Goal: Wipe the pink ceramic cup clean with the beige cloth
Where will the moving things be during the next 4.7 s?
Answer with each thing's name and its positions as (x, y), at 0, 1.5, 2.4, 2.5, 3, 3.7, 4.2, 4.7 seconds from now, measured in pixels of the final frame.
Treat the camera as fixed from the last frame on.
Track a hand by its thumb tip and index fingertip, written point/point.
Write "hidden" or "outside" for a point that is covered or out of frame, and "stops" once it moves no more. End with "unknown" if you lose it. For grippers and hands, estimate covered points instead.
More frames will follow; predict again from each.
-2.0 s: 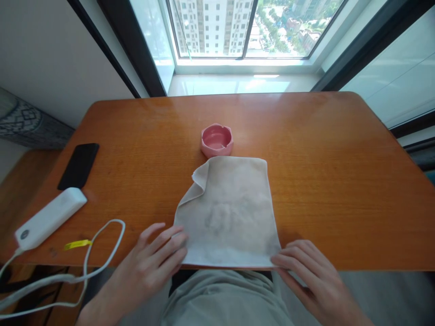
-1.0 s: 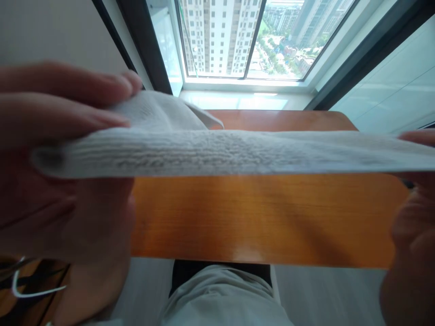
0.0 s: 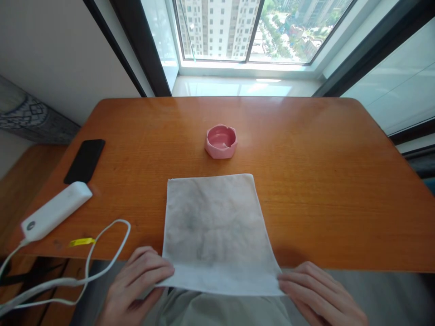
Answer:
beige cloth: (217, 231) (215, 198) (241, 226) (240, 226) (241, 228) (238, 229) (237, 204) (236, 206)
left hand: (159, 273)/(172, 272) (176, 228)/(181, 221) (249, 290)/(255, 285) (237, 284)/(243, 280) (213, 286)/(220, 275) (216, 264)/(220, 260) (218, 183)/(217, 185) (219, 185)/(217, 186)
right hand: (297, 292)/(282, 287) (211, 258)/(198, 249) (279, 279)/(265, 267) (275, 286)/(264, 268) (285, 280)/(267, 269) (288, 277)/(269, 260) (258, 189)/(256, 188) (252, 186)/(253, 186)

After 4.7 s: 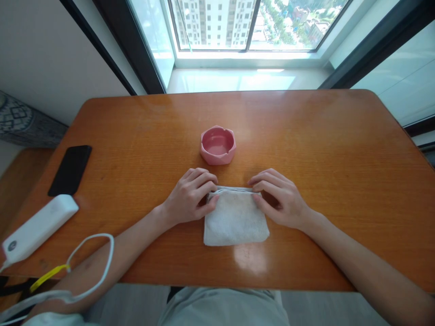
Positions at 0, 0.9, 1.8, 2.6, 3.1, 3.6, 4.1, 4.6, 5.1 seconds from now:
beige cloth: (236, 216) (237, 216) (236, 217) (235, 216) (222, 200) (216, 197) stops
left hand: (216, 195)/(214, 197) (236, 209)/(253, 203) (243, 216)/(266, 200) (234, 220)/(240, 189) (220, 205)/(225, 176) (188, 142)/(188, 125) (188, 135)/(185, 122) stops
right hand: (253, 195)/(255, 197) (271, 197)/(264, 193) (268, 259)/(259, 242) (235, 219)/(239, 186) (222, 204)/(226, 176) (252, 141)/(257, 122) (248, 133)/(251, 120) unknown

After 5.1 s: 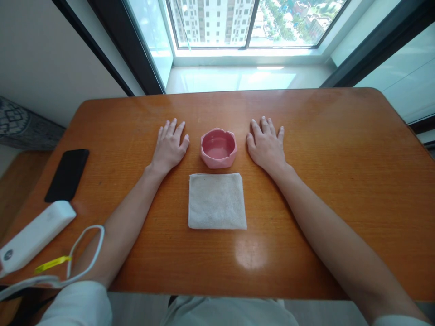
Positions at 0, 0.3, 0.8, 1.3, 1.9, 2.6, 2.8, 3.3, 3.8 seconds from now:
beige cloth: (217, 201) (217, 201) (217, 201) (217, 201) (217, 201) (217, 201) (217, 201) (220, 197) (283, 144)
pink ceramic cup: (219, 149) (219, 149) (219, 149) (218, 148) (263, 122) (329, 117) (334, 118) stops

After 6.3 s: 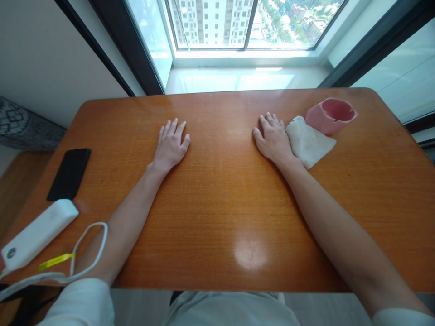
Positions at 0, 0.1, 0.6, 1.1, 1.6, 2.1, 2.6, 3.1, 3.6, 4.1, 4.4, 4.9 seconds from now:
beige cloth: (308, 142) (308, 142) (308, 142) (308, 142) (308, 142) (308, 142) (308, 142) (308, 142) (295, 148) (288, 161) (283, 161) (283, 161)
pink ceramic cup: (331, 117) (331, 117) (331, 117) (331, 117) (331, 117) (331, 117) (331, 115) (331, 115) (311, 116) (254, 126) (219, 150) (203, 167)
right hand: (254, 129)/(260, 117) (255, 129)/(260, 116) (254, 129)/(259, 116) (254, 129)/(260, 117) (255, 128)/(251, 118) (324, 104)/(339, 81) (317, 111)/(329, 98) (315, 112)/(327, 99) (297, 115)/(304, 99) (243, 134)/(237, 112) (209, 162)/(197, 145) (195, 183)/(179, 166)

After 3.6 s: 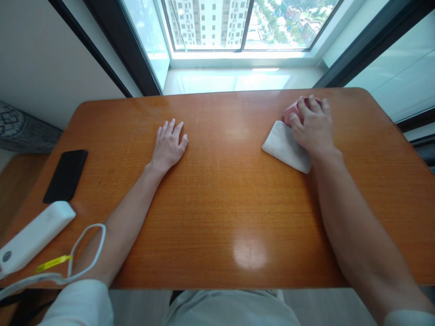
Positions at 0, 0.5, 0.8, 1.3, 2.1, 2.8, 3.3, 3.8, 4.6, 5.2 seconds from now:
beige cloth: (291, 147) (283, 160) (278, 160) (278, 160) (278, 160) (277, 158) (249, 173) stops
pink ceramic cup: (306, 116) (251, 126) (216, 150) (200, 167) stops
right hand: (293, 114)/(299, 99) (239, 134)/(233, 112) (206, 162)/(195, 145) (193, 183)/(176, 166) (304, 120)/(305, 113) (295, 123)/(299, 114) (252, 133)/(253, 120) stops

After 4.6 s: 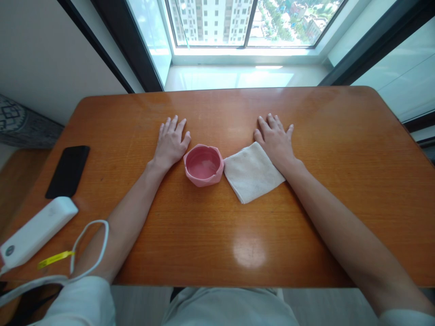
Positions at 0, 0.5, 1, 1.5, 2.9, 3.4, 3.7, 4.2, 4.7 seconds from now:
beige cloth: (254, 172) (254, 172) (254, 172) (254, 172) (200, 158) (204, 171) (241, 141) (244, 140) (251, 138)
pink ceramic cup: (204, 166) (204, 166) (204, 166) (204, 166) hidden (208, 156) (223, 156) (223, 154) (228, 152)
left hand: (189, 133)/(185, 119) (189, 133)/(185, 120) (189, 133)/(185, 119) (189, 133)/(185, 120) (200, 157)/(207, 153) (197, 152)/(206, 144) (235, 182)/(231, 141) (233, 183)/(232, 144) (234, 177)/(232, 148)
right hand: (256, 131)/(256, 117) (257, 130)/(258, 117) (256, 130)/(257, 118) (270, 136)/(263, 120) (196, 181)/(189, 157) (194, 185)/(205, 182) (234, 141)/(228, 153) (241, 135)/(232, 149) (252, 131)/(242, 151)

